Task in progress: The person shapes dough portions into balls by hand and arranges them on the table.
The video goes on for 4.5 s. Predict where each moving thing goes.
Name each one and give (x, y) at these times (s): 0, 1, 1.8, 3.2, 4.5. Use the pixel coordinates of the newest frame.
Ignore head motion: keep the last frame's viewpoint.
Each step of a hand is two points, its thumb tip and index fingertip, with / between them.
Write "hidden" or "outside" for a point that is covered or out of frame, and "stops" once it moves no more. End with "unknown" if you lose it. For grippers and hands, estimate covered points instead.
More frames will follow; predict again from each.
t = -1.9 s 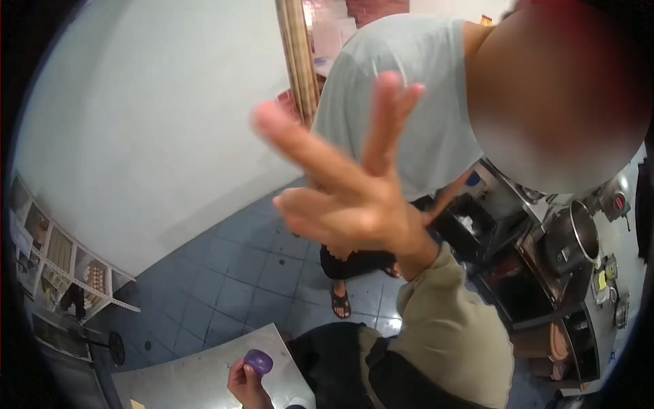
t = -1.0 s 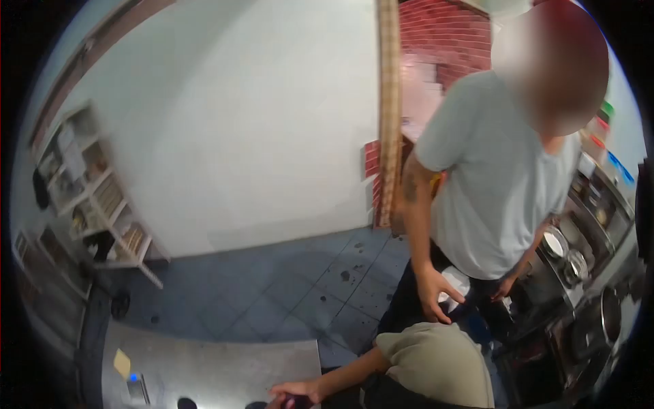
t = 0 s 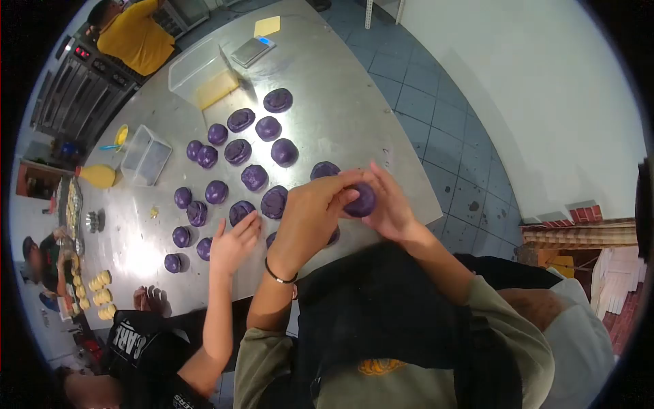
purple dough ball: (359, 199) (351, 225) (355, 210) (366, 195) (234, 224)
left hand: (353, 195)/(356, 172) (336, 224)/(352, 210) (340, 207)/(353, 185) (356, 196)/(320, 148) (248, 277)/(226, 271)
right hand: (368, 164)/(336, 186) (340, 181)/(316, 220) (361, 165)/(335, 194) (397, 151)/(361, 171) (232, 240)/(219, 229)

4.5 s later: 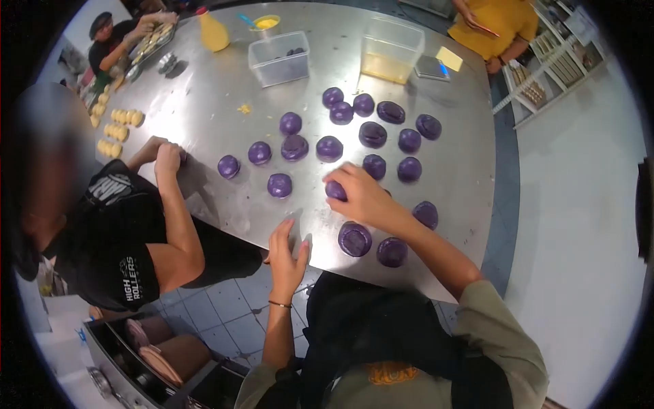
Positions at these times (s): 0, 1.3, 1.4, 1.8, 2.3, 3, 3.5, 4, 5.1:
purple dough ball: (336, 190) (322, 182) stops
purple dough ball: (294, 147) hidden hidden hidden (315, 143) (476, 201) (467, 186) (463, 183) (461, 190)
left hand: (306, 242)/(292, 222) (295, 147)/(289, 141) (293, 144)/(286, 141) (299, 144)/(290, 138) (317, 145)/(307, 133) (465, 212)/(481, 194) (456, 186)/(468, 175) (457, 183)/(463, 173) (459, 183)/(464, 178)
right hand: (333, 204)/(327, 186) (300, 163)/(286, 136) (299, 165)/(288, 141) (299, 158)/(293, 137) (322, 167)/(321, 119) (467, 208)/(478, 194) (460, 195)/(473, 180) (460, 189)/(465, 188) (464, 190)/(462, 187)

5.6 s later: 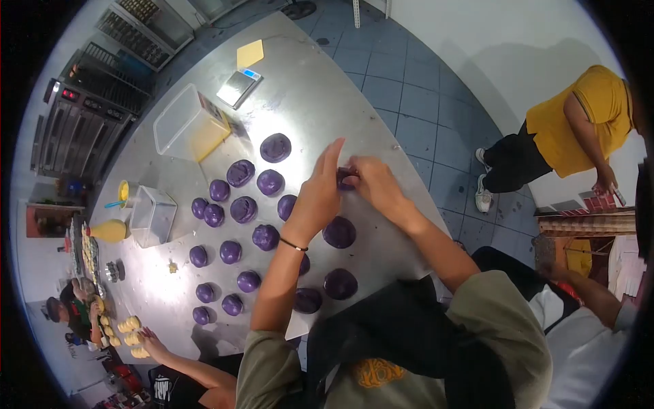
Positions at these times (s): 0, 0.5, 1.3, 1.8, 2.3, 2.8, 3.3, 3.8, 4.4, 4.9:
purple dough ball: (345, 179) (349, 179) (379, 221) (366, 245) (358, 248) (358, 268) (358, 264) (359, 278) (365, 275) (335, 276)
left hand: (339, 187)/(340, 147) (345, 179)/(345, 169) (377, 237)/(382, 202) (350, 256)/(372, 220) (341, 268)/(342, 241) (334, 276)/(342, 244) (346, 273)/(346, 245) (347, 282)/(355, 261) (336, 334)/(336, 266) (299, 349)/(287, 298)
right hand: (351, 182)/(349, 164) (350, 173)/(348, 134) (385, 191)/(357, 193) (379, 207)/(351, 220) (379, 218)/(342, 228) (364, 226)/(340, 253) (379, 213)/(335, 232) (351, 230)/(329, 268) (344, 231)/(330, 276) (313, 244)/(311, 275)

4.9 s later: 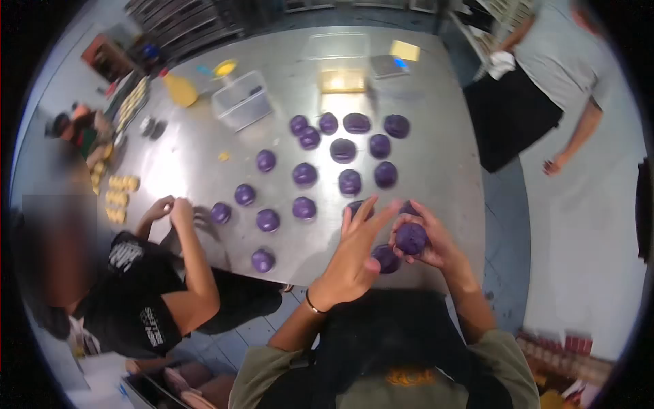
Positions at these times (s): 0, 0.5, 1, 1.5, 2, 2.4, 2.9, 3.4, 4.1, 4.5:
purple dough ball: (411, 238) (267, 187) (273, 188) stops
purple dough ball: (342, 150) (342, 150) (341, 150) (339, 152) (342, 150) (344, 148) (359, 147) (427, 217) (429, 241) (431, 234)
left hand: (390, 263)/(395, 217) (338, 270)/(331, 257) (309, 186)/(309, 180) (337, 149)/(333, 139) (338, 149)/(337, 136) (344, 148)/(341, 136) (356, 146)/(362, 137) (435, 225)/(453, 196) (438, 241)/(453, 231) (454, 233)/(467, 223)
right hand: (413, 201)/(393, 226) (269, 198)/(257, 183) (343, 158)/(338, 131) (342, 157)/(342, 138) (346, 151)/(343, 140) (349, 149)/(347, 141) (384, 128)/(384, 126) (450, 194)/(426, 186) (460, 218)/(427, 219) (472, 232)/(446, 223)

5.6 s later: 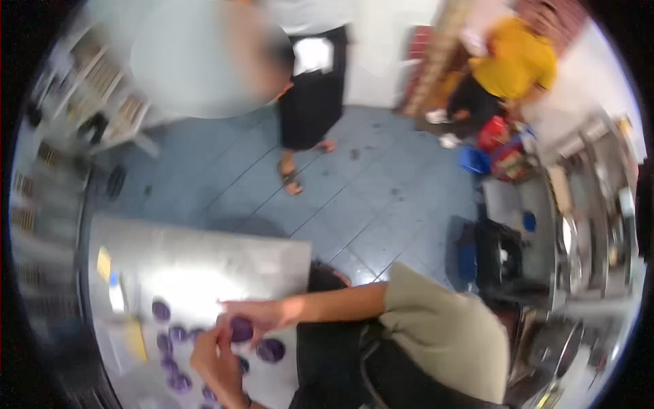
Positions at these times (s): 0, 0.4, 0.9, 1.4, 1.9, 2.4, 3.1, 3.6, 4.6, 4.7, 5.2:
purple dough ball: (240, 329) (239, 303) (246, 309) (257, 308) (247, 301) (249, 312) (248, 305) (231, 319) (185, 376) (191, 373) (192, 369)
left hand: (225, 334)/(218, 319) (233, 312)/(219, 292) (237, 317)/(217, 294) (247, 311)/(236, 298) (244, 303)/(239, 296) (239, 311)/(236, 298) (245, 327)/(234, 295) (210, 319)/(197, 317) (285, 386)/(273, 389) (283, 387)/(272, 391) (235, 394)/(222, 394)
right hand: (220, 304)/(222, 334) (227, 274)/(226, 296) (225, 272)/(229, 303) (236, 278)/(235, 305) (230, 279)/(226, 300) (226, 292)/(235, 315) (221, 289)/(232, 317) (200, 308)/(219, 331) (192, 380)/(180, 380) (199, 377)/(186, 378) (207, 368)/(193, 371)

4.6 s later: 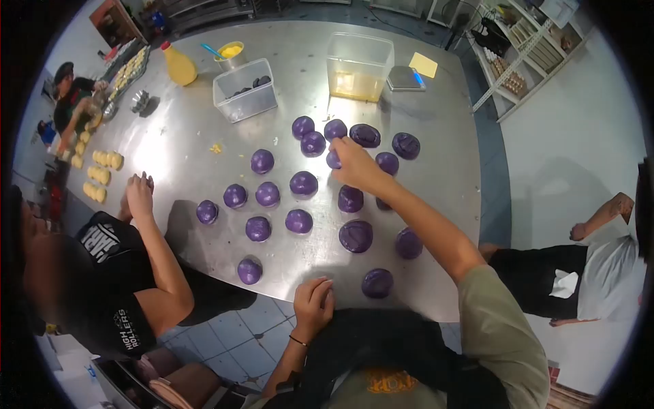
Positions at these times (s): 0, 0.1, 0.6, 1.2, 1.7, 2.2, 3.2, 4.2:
purple dough ball: (350, 198) (350, 198) (351, 198) (350, 196) (349, 195) (347, 199) (363, 181) (381, 247)
left hand: (329, 293)/(329, 282) (328, 291)/(328, 282) (331, 238)/(331, 221) (334, 210)/(334, 183) (333, 223)/(325, 190) (318, 254)/(309, 229) (316, 265)/(314, 247) (373, 252)/(385, 236)
right hand: (334, 171)/(332, 151) (329, 175)/(326, 155) (361, 204)/(353, 181) (355, 209)/(356, 182) (348, 217)/(356, 182) (348, 208)/(345, 188) (375, 163)/(352, 177) (394, 226)/(370, 218)

